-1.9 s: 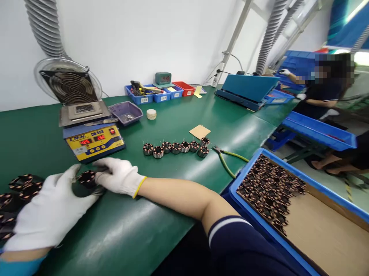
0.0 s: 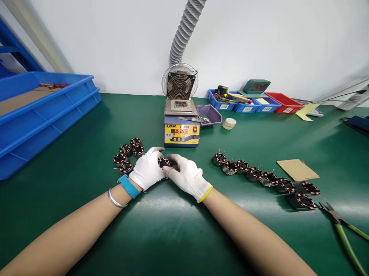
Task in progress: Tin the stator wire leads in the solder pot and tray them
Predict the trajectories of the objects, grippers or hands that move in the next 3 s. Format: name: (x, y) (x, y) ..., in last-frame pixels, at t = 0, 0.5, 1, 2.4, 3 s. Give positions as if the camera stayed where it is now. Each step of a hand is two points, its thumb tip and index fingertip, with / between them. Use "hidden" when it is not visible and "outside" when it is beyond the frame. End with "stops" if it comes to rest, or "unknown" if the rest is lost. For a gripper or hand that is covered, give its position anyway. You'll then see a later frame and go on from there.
black stator with copper windings: (165, 163) (170, 160) (174, 155) (188, 82) (188, 83)
left hand: (168, 166)/(164, 161) (167, 164)/(168, 161) (153, 143)/(153, 150) (178, 167)/(178, 160) (178, 167)/(178, 160)
right hand: (167, 166)/(167, 156) (171, 164)/(171, 149) (172, 160)/(175, 146) (189, 96)/(184, 91) (186, 92)/(185, 84)

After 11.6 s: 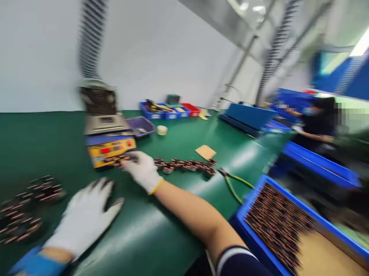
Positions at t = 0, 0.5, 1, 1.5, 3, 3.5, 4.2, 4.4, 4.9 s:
black stator with copper windings: (121, 161) (116, 106) (107, 108) (106, 109) (200, 176) stops
black stator with copper windings: hidden (51, 195) (51, 195) (51, 195) (112, 185) (108, 190) (107, 196) (108, 195) (109, 192)
left hand: (121, 199)/(116, 185) (120, 197)/(114, 181) (120, 197)/(115, 180) (120, 197)/(115, 180) (104, 194)/(97, 170) (110, 195)/(105, 173) (112, 198)/(108, 186) (109, 197)/(108, 183) (104, 197)/(108, 175)
right hand: (114, 164)/(119, 158) (111, 110)/(118, 106) (104, 118)/(111, 110) (105, 115)/(111, 111) (115, 198)/(115, 172) (114, 193)/(104, 184) (125, 180)/(122, 178) (117, 189)/(117, 191) (109, 194)/(108, 177)

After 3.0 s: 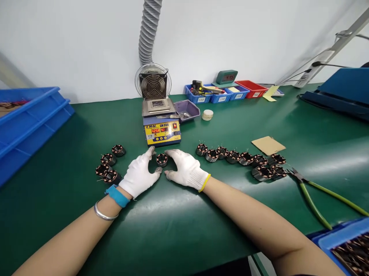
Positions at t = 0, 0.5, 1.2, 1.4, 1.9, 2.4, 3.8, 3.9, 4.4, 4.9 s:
black stator with copper windings: (162, 160) (159, 164) (159, 168) (159, 168) (160, 165) (168, 158) (169, 94) (163, 84) (160, 90) (159, 83)
left hand: (158, 166)/(153, 146) (162, 168)/(158, 149) (163, 171)/(160, 160) (161, 170)/(160, 158) (158, 169)/(160, 152) (142, 152)/(144, 161) (162, 162)/(162, 158) (162, 163)/(163, 159) stops
right hand: (165, 171)/(165, 151) (164, 167)/(158, 159) (173, 159)/(170, 157) (167, 164)/(166, 167) (162, 167)/(161, 153) (168, 161)/(169, 149) (166, 94)/(167, 85) (162, 93)/(163, 84) (161, 98)/(160, 90) (157, 94)/(159, 87)

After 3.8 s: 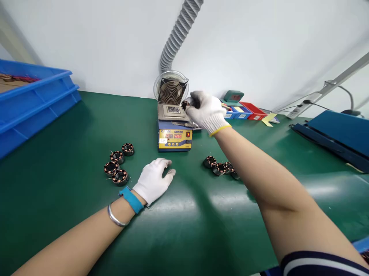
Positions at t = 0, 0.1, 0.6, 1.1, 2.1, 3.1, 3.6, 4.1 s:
black stator with copper windings: (188, 103) (185, 94) (181, 98) (183, 93) (177, 140) (183, 104) (184, 103) (186, 107)
left hand: (172, 169)/(171, 164) (172, 170)/(171, 165) (174, 171)/(172, 165) (174, 171)/(172, 164) (175, 167)/(161, 146) (175, 169)/(166, 150) stops
right hand: (187, 104)/(188, 94) (183, 101)/(184, 93) (177, 105)/(177, 97) (177, 101)/(179, 94) (170, 138)/(171, 133) (178, 105)/(179, 99) (179, 103)/(180, 98) (183, 107)/(186, 101)

